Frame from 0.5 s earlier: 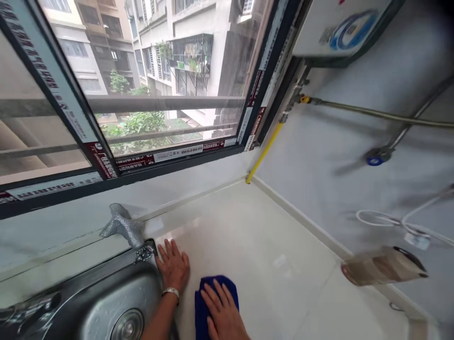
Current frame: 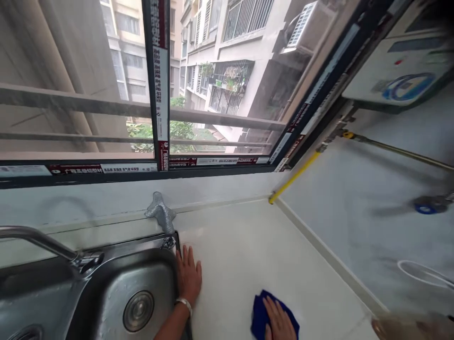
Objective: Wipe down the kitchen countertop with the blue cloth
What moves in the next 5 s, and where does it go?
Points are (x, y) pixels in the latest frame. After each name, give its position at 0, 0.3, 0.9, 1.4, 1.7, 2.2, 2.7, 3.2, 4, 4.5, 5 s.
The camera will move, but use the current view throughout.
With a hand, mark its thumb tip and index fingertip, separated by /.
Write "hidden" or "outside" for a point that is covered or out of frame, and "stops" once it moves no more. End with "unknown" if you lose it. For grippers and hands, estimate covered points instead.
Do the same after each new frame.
blue cloth: (274, 317) (269, 272) (207, 220) (188, 229) (201, 247) outside outside outside outside outside outside
left hand: (195, 261)/(190, 248) (194, 262)/(191, 247) (194, 266)/(196, 249) (192, 264)/(193, 252) (187, 264)/(188, 254) (195, 257)/(191, 246) (202, 258)/(199, 246) (222, 276)/(214, 258) (225, 277)/(212, 256) unknown
right hand: (268, 320)/(268, 297) (261, 269)/(265, 255) (202, 220)/(206, 211) (183, 235)/(179, 223) (196, 254)/(192, 239) outside/(221, 328) outside outside outside outside outside

